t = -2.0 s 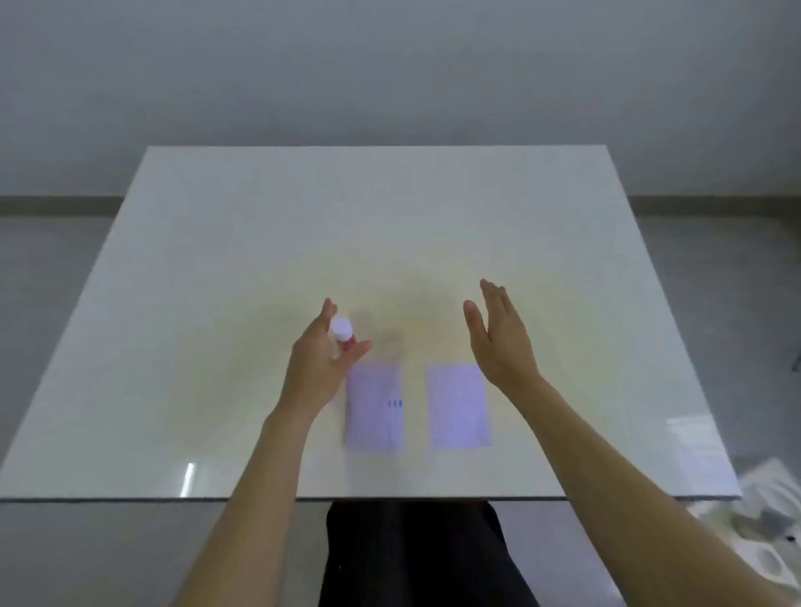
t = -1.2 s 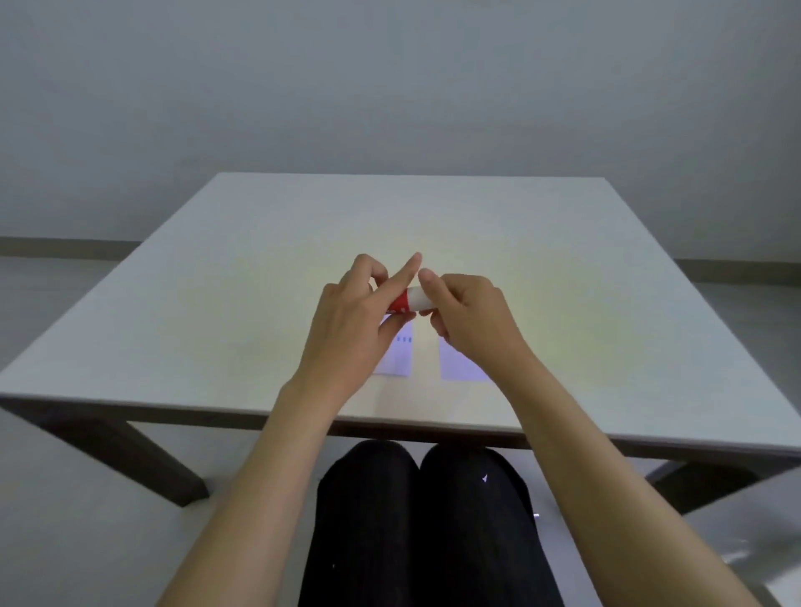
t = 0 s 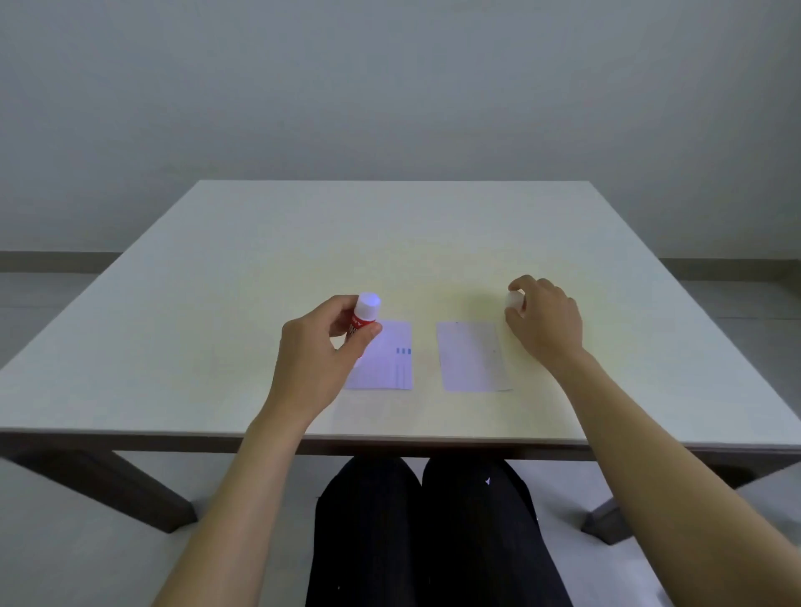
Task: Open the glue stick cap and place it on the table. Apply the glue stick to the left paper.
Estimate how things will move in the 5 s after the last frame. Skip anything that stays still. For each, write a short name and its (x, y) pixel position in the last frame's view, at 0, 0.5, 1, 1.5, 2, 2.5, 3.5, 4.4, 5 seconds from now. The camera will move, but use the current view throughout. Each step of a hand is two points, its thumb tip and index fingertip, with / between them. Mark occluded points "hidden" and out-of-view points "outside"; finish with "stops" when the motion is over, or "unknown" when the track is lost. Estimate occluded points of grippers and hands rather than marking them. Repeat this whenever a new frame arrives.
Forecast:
red and white glue stick: (362, 319) (368, 290) (402, 298) (403, 296) (404, 296) (400, 306) (403, 311) (383, 342) (409, 331)
left hand: (372, 322)/(374, 308) (365, 277)/(361, 282) (391, 281)/(395, 282) (398, 283)/(398, 281) (401, 284)/(401, 278) (400, 296)/(399, 287) (363, 365)/(359, 312) (365, 375)/(362, 317) (364, 375)/(358, 316)
right hand: (520, 307)/(516, 289) (399, 310)/(393, 289) (441, 272)/(421, 334) (443, 288)/(419, 330) (438, 304)/(425, 309) (435, 304)/(426, 336) (393, 313)/(391, 310) (372, 352)/(367, 348) (394, 338)/(392, 331)

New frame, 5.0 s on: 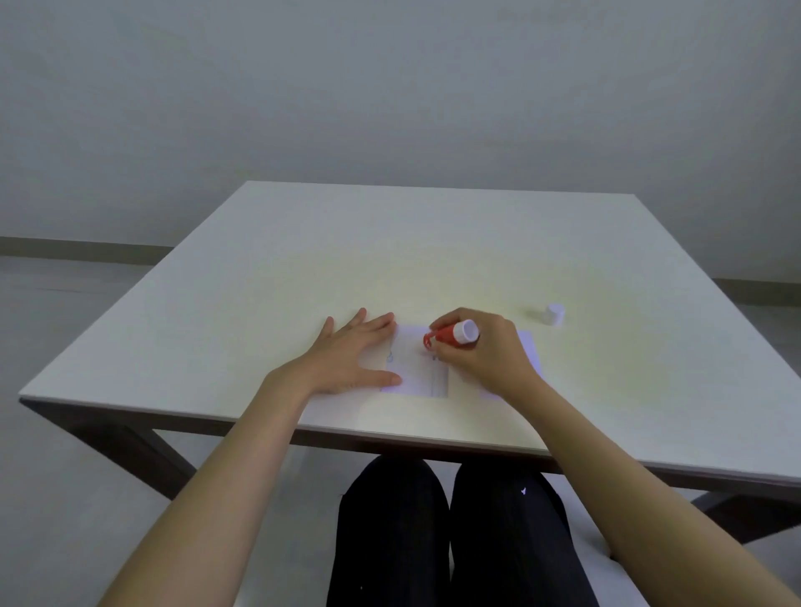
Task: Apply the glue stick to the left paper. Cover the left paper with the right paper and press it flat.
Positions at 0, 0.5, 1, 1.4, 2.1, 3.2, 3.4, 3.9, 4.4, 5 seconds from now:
red and white glue stick: (448, 335) (453, 336) (471, 336) (475, 338) (447, 330) (490, 333) (484, 332) (421, 272) (379, 278) (378, 284)
white paper slip with printed text: (417, 360) (417, 360) (417, 360) (417, 360) (417, 360) (417, 360) (417, 360) (417, 360) (417, 360) (424, 377)
left hand: (400, 376)/(395, 317) (399, 375)/(401, 321) (398, 376)/(401, 323) (398, 376)/(401, 322) (400, 378)/(402, 321) (406, 370)/(406, 350) (419, 331)/(420, 317) (426, 253)/(421, 262) (385, 268)/(379, 273) (384, 280)/(381, 286)
right hand: (432, 341)/(431, 334) (439, 342)/(438, 332) (459, 348)/(465, 332) (466, 349)/(472, 334) (436, 336)/(446, 324) (491, 327)/(483, 327) (488, 326)/(472, 327) (470, 341)/(463, 335) (411, 397)/(412, 380) (391, 443)/(406, 414)

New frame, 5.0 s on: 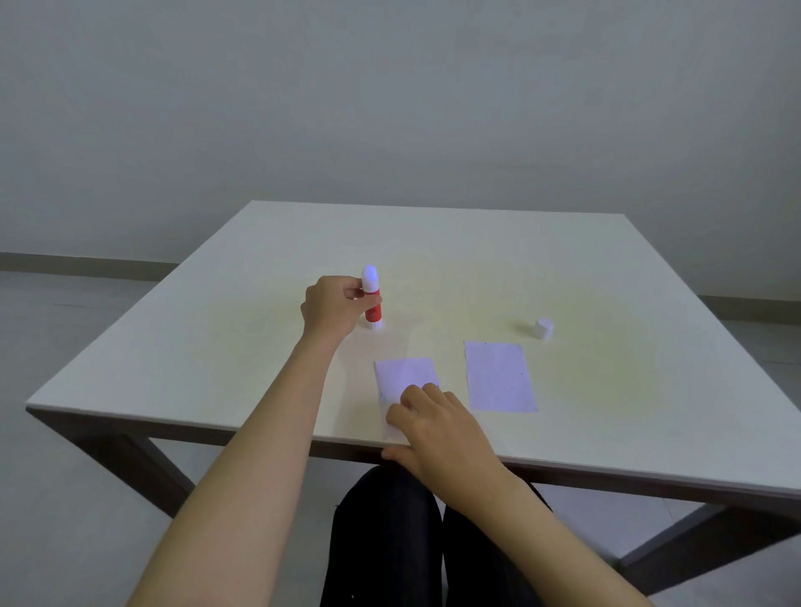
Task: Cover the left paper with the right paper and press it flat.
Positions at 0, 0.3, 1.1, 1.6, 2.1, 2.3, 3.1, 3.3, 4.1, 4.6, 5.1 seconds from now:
white paper slip with printed text: (408, 382) (415, 364) (514, 349) (517, 368) (521, 369) (520, 369) (483, 371) (473, 367) stops
left hand: (378, 295)/(376, 300) (351, 265)/(334, 252) (472, 361)/(455, 346) (471, 384)/(451, 368) (468, 386)/(451, 373) (466, 388)/(452, 371) (452, 398)/(445, 341) stops
right hand: (383, 452)/(398, 424) (432, 386)/(432, 394) (534, 373)/(536, 382) (534, 387)/(538, 398) (536, 392)/(535, 400) (538, 395)/(538, 400) (483, 382)/(484, 361) (446, 399)/(441, 362) (434, 409)/(433, 364) (465, 415)/(455, 369) (476, 394)/(476, 353)

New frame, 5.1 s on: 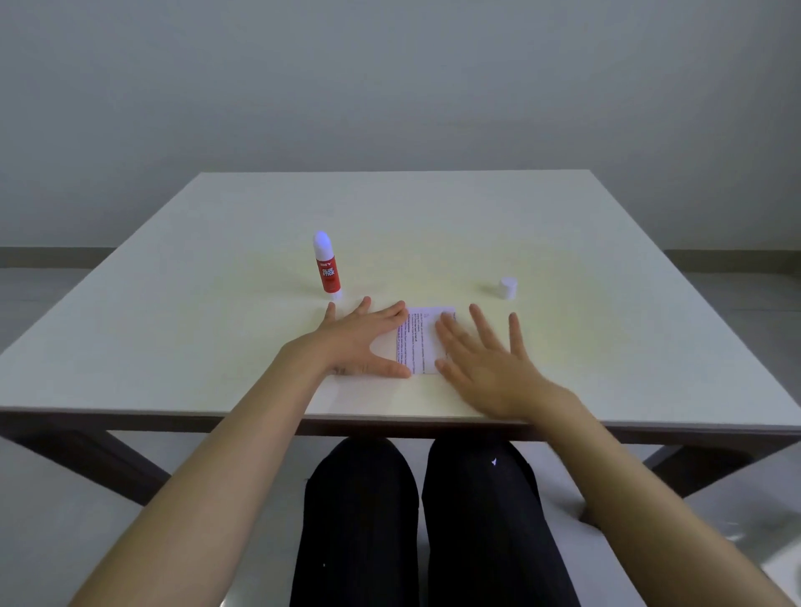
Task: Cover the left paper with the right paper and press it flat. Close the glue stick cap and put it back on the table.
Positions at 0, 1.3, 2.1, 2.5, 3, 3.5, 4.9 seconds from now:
red and white glue stick: (327, 267) (327, 267) (329, 267) (363, 246) (387, 242) (399, 242) (365, 269)
left hand: (412, 369)/(407, 304) (406, 366)/(408, 305) (334, 271)/(330, 274) (361, 238)/(369, 235) (390, 235)/(398, 233) (404, 231)/(407, 235) (386, 272)/(379, 249)
right hand: (439, 358)/(439, 317) (394, 369)/(391, 326) (377, 361)/(372, 315) (416, 279)/(411, 271) (395, 280)/(396, 282) (421, 261)/(405, 276) (502, 293)/(494, 276)

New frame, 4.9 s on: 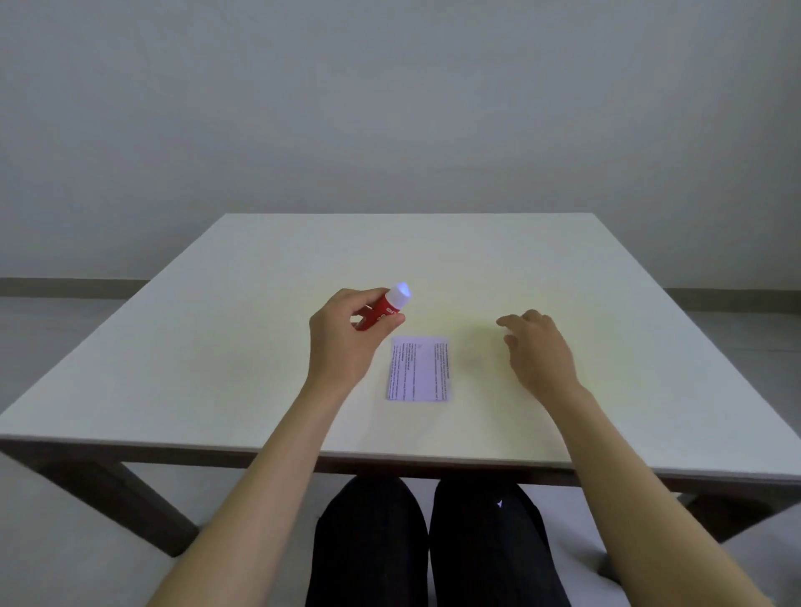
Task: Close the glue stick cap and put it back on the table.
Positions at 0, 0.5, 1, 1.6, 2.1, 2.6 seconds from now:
red and white glue stick: (379, 309) (394, 318) (392, 331) (398, 341) (370, 305) (357, 313)
small white glue stick cap: hidden (440, 302) (416, 321) (420, 332) (376, 278) (354, 292)
left hand: (399, 313)/(394, 291) (417, 325)/(409, 292) (411, 335)/(412, 314) (415, 345)/(416, 324) (376, 302)/(374, 299) (363, 308)/(359, 310)
right hand: (510, 333)/(503, 316) (436, 308)/(435, 287) (419, 304)/(426, 320) (415, 308)/(444, 339) (464, 296)/(445, 340) (463, 354)/(454, 340)

